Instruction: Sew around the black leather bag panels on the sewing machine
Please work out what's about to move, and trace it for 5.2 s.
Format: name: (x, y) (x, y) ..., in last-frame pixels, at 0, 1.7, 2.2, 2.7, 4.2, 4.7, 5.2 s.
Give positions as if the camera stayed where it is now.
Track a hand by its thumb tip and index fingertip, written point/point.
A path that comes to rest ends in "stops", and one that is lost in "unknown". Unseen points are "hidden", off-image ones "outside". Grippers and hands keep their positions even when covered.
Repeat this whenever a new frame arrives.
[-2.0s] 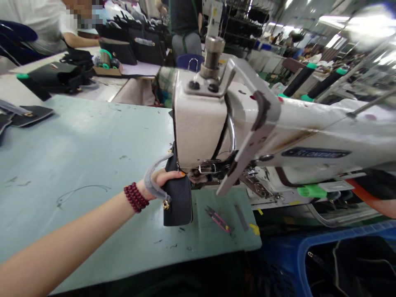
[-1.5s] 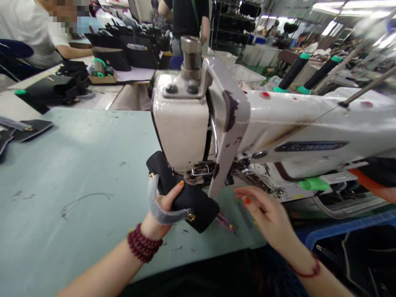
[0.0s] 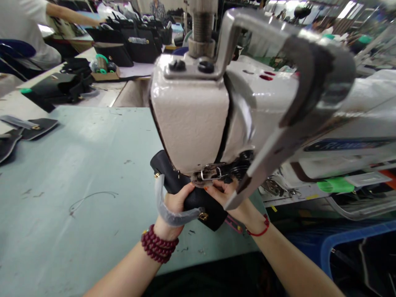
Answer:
black leather bag panel with wrapped handle: (187, 195) (184, 191) (182, 190) (177, 188) (175, 183) (171, 177) (170, 173)
left hand: (197, 182)/(192, 167) (188, 175)/(191, 164) (189, 207)/(196, 207) (191, 208)/(189, 217) unknown
right hand: (205, 186)/(207, 200) (196, 192)/(196, 201) (195, 210)/(194, 224) (196, 218)/(195, 227) (197, 189)/(195, 202) (196, 187)/(192, 199) (193, 200)/(190, 210)

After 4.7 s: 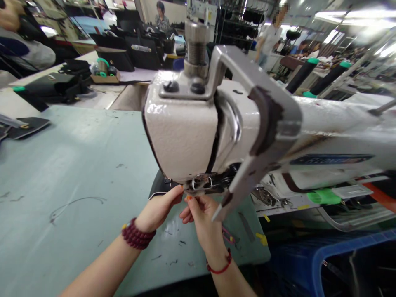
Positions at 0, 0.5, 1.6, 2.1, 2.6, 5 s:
black leather bag panel with wrapped handle: (163, 183) (163, 179) hidden (158, 194) (157, 196) (147, 208)
right hand: (189, 194)/(184, 207) (185, 208)/(181, 219) (195, 206)/(190, 219) (197, 199)/(192, 209) (182, 194)/(187, 213) (191, 203)/(188, 223)

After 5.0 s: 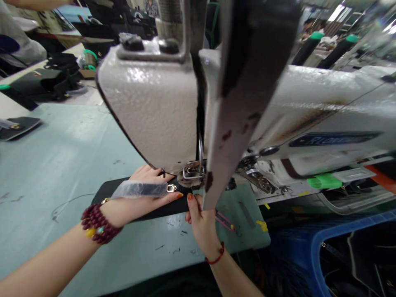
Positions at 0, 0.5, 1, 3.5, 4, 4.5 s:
black leather bag panel with wrapped handle: (145, 201) (148, 201) (148, 192) hidden hidden hidden
right hand: (190, 195)/(189, 214) (189, 185)/(188, 209) (187, 182)/(183, 203) (181, 204)/(179, 219) (186, 202)/(184, 218) (204, 199)/(202, 213)

